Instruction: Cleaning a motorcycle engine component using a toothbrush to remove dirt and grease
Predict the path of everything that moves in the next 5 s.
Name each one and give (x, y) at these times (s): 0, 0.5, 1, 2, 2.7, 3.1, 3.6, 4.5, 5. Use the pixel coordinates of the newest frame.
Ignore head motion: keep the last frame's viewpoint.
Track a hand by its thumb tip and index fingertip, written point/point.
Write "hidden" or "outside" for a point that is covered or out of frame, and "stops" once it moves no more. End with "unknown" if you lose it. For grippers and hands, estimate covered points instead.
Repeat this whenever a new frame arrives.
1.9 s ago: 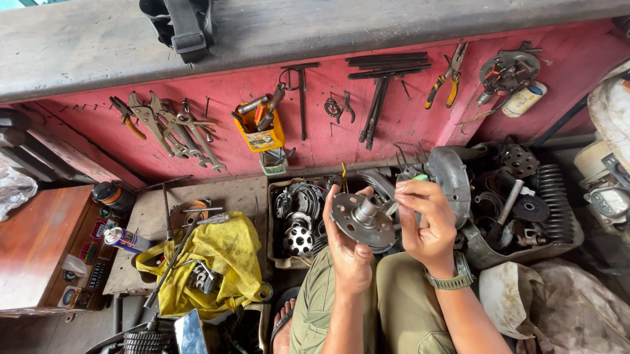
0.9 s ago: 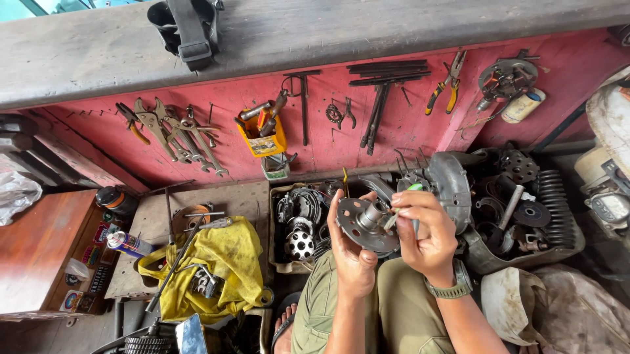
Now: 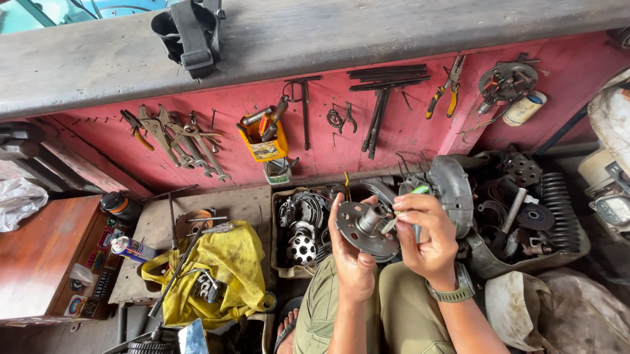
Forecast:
green and white toothbrush: (405, 208) (406, 205) (404, 205) (406, 206) (402, 211) (407, 205) (403, 211) (406, 209) (418, 201)
left hand: (365, 261)/(340, 197) (364, 261)/(337, 197) (359, 263)/(338, 198) (362, 258)/(339, 198) (357, 262)/(338, 197) (352, 262)/(336, 196) (359, 261)/(336, 199) (367, 259)/(341, 196) (361, 253)/(336, 194)
right hand: (403, 221)/(404, 217) (407, 218)/(406, 214) (404, 218)/(402, 213) (407, 217)/(405, 215) (401, 224)/(399, 221) (407, 216)/(406, 213) (402, 226)/(399, 223) (402, 224)/(400, 221) (411, 208)/(409, 206)

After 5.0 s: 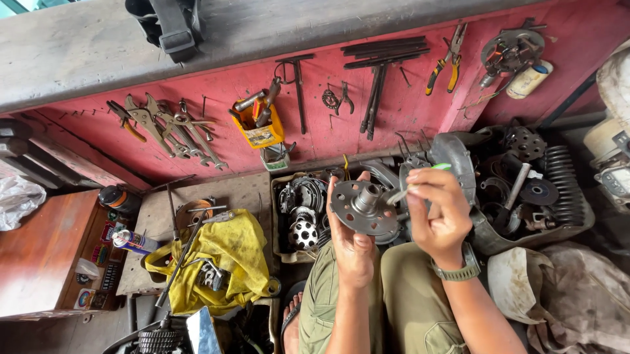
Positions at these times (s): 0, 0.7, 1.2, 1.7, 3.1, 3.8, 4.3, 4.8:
green and white toothbrush: (417, 183) (417, 189) (421, 180) (412, 188) (407, 187) (405, 190) (413, 183) (416, 180)
left hand: (359, 239)/(333, 179) (354, 237)/(343, 178) (347, 241)/(340, 180) (355, 242)/(344, 182) (323, 241)/(352, 187) (337, 239)/(353, 195) (345, 244)/(355, 204) (330, 237)/(355, 198)
right hand: (410, 190)/(408, 189) (409, 197)/(407, 196) (418, 184)/(413, 184) (414, 197)/(408, 194) (400, 190)/(394, 191) (394, 197)/(390, 195) (403, 188)/(394, 189) (411, 182)/(404, 180)

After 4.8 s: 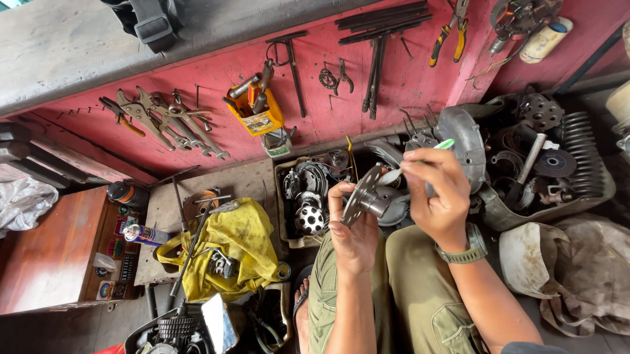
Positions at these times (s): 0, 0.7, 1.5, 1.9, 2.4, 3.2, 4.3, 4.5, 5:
perforated metal disc with central hub: (363, 195) (358, 195) (373, 206) (379, 208) stops
green and white toothbrush: (415, 162) (429, 161) (422, 166) (423, 164) (428, 160) (427, 165) (428, 161) (421, 167) (416, 168)
left hand: (326, 228)/(352, 184) (314, 211)/(355, 188) (330, 214)/(388, 198) (340, 212)/(387, 180) (341, 214)/(385, 181) (332, 205)/(393, 193) (337, 212)/(383, 189) (341, 212)/(383, 183) (344, 210)/(385, 185)
right hand: (410, 165)/(403, 164) (424, 160)/(420, 158) (412, 171)/(399, 170) (414, 166)/(402, 169) (415, 162)/(407, 166) (413, 168)/(404, 172) (415, 166)/(408, 170) (408, 174)/(397, 179) (402, 174)/(396, 179)

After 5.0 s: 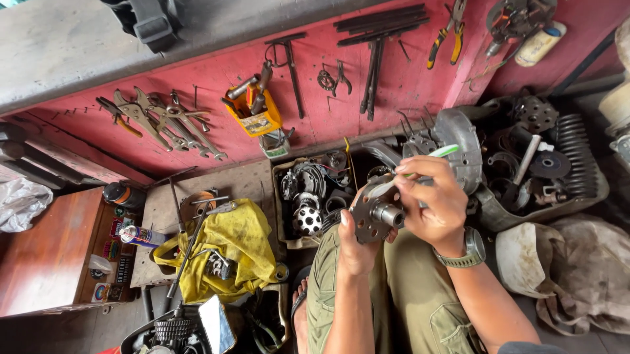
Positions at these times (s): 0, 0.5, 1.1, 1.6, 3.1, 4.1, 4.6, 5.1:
perforated metal disc with central hub: (376, 210) (375, 211) (376, 211) (367, 205) (370, 205) (362, 201) stops
green and white toothbrush: (413, 170) (424, 165) (422, 168) (442, 165) (425, 167) (415, 176) (418, 167) (405, 176)
left hand: (341, 212)/(382, 187) (339, 214)/(381, 183) (346, 215)/(384, 181) (322, 208)/(374, 185) (341, 242)/(355, 171) (324, 215)/(345, 171) (342, 232)/(347, 178) (345, 229)/(345, 173)
right hand: (400, 176)/(393, 181) (411, 169)/(405, 174) (409, 171)/(400, 178) (435, 168)/(435, 167) (411, 172)/(401, 177) (398, 178)/(391, 182) (408, 168)/(400, 171) (398, 180)/(394, 181)

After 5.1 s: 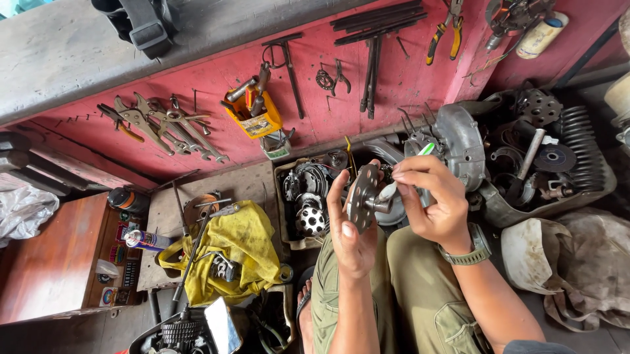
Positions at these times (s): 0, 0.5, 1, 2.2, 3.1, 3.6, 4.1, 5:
perforated metal disc with central hub: (363, 199) (359, 203) (360, 200) (358, 199) (346, 195) (349, 196) (359, 199) (359, 198)
left hand: (347, 227)/(345, 171) (326, 225)/(341, 170) (336, 224)/(341, 167) (342, 224)/(336, 170) (323, 215)/(318, 167) (336, 214)/(323, 176) (362, 219)/(327, 178) (393, 215)/(330, 190)
right hand: (399, 176)/(395, 177) (402, 175)/(392, 175) (406, 166)/(396, 165) (392, 180)/(385, 180) (408, 166)/(402, 163) (392, 172)/(385, 170) (388, 174)/(382, 174) (387, 177)/(382, 175)

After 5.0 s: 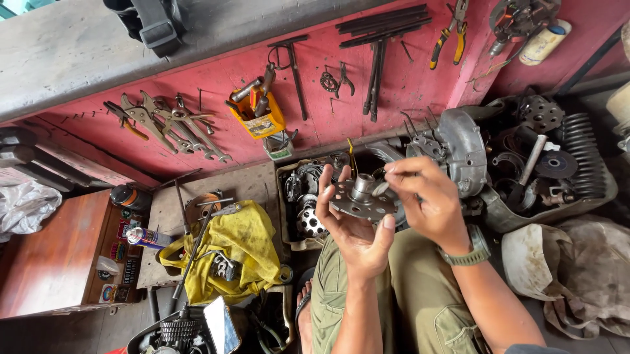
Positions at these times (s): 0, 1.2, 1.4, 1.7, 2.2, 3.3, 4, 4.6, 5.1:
perforated metal disc with central hub: (362, 200) (356, 201) stops
left hand: (396, 217)/(334, 191) (394, 216)/(329, 196) (393, 215)/(312, 186) (388, 216)/(317, 184) (371, 220)/(310, 179) (381, 216)/(307, 178) (394, 215)/(310, 179) (388, 221)/(316, 181) (387, 219)/(315, 184)

